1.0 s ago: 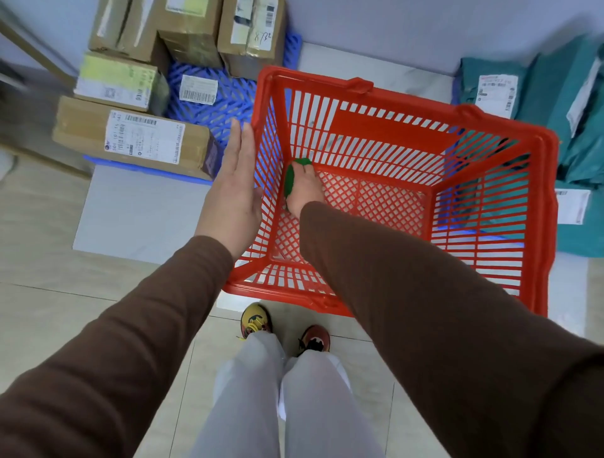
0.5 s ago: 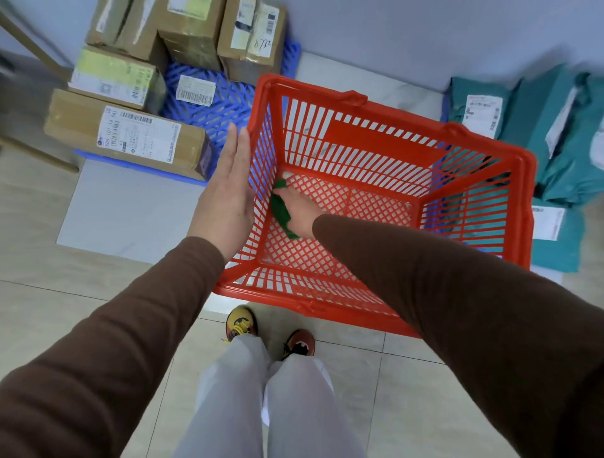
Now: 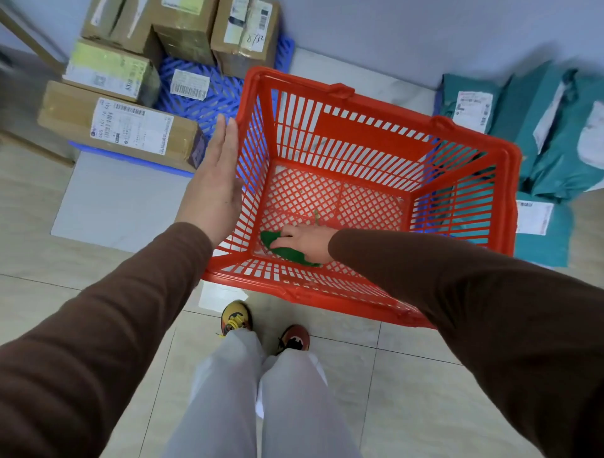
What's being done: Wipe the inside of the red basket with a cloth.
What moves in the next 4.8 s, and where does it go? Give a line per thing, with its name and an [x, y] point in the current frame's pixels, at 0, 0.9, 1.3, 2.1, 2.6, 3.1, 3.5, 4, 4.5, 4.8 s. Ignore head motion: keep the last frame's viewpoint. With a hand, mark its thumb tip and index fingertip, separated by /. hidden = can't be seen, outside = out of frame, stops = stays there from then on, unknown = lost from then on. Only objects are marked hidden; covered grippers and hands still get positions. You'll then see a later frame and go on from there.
red plastic shopping basket: [347, 203] [355, 206] [355, 200] [352, 204] [354, 208] [356, 215] [362, 218] [367, 219] [366, 223] [368, 228]
green cloth: [286, 249] [388, 198] [304, 215] [351, 225] [384, 278] [415, 213] [577, 246] [515, 267] [548, 261] outside
left hand: [237, 176]/[228, 114] [244, 174]/[231, 115] [244, 174]/[231, 115] [240, 174]/[230, 117] [245, 173]/[232, 116] [251, 193]/[227, 120] [248, 201]/[224, 169] [229, 186]/[221, 185] [195, 189]/[195, 188] [118, 190]/[133, 191]
right hand: [310, 251]/[273, 243] [395, 209]/[399, 185] [325, 237]/[305, 211] [364, 240]/[363, 221] [377, 270]/[386, 263] [424, 207]/[426, 196] [587, 261]/[596, 214] [499, 249]/[501, 244] [531, 244]/[531, 238] [601, 249]/outside

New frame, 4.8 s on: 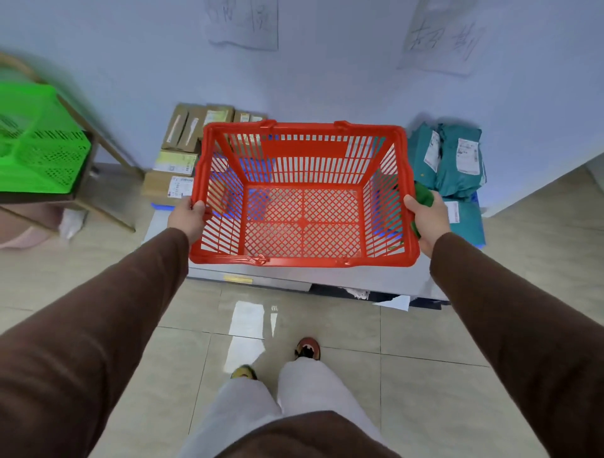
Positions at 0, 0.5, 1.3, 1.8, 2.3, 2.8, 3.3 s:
red plastic shopping basket: [304, 203] [182, 228] outside outside outside outside outside
green cloth: [421, 203] [336, 203] outside outside outside outside [3, 100]
left hand: [197, 200]/[200, 205] [29, 246]/[48, 249] outside outside outside outside outside
right hand: [406, 196]/[411, 193] [313, 201]/[325, 192] outside outside outside outside outside/[2, 91]

